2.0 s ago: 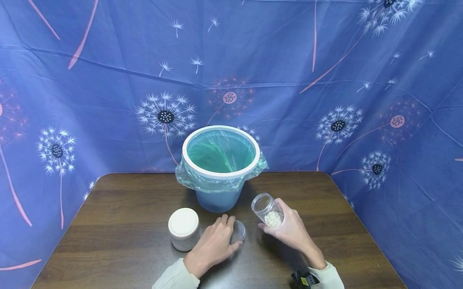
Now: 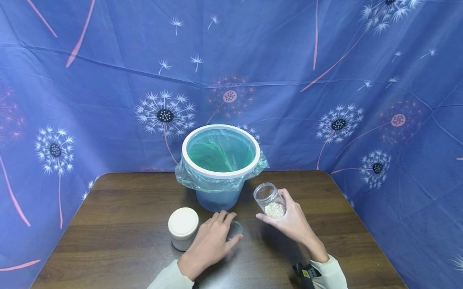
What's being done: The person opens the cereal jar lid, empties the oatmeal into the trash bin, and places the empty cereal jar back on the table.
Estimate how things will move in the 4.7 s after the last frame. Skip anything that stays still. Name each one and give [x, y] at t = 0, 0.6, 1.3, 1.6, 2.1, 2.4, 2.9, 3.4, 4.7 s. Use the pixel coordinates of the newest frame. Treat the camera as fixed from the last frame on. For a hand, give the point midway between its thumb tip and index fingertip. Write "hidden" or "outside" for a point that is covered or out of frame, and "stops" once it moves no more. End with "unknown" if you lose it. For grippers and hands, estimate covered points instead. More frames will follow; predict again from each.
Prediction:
clear plastic cereal jar: [271, 201] [273, 204] [279, 199] [284, 188] [286, 170] [280, 161] [265, 152] [261, 149] [258, 148]
left hand: [241, 227] [220, 215] [178, 170] [181, 159] [190, 160] stops
right hand: [270, 207] [274, 212] [282, 203] [287, 192] [288, 173] [285, 163] [275, 153] [272, 148] [266, 146]

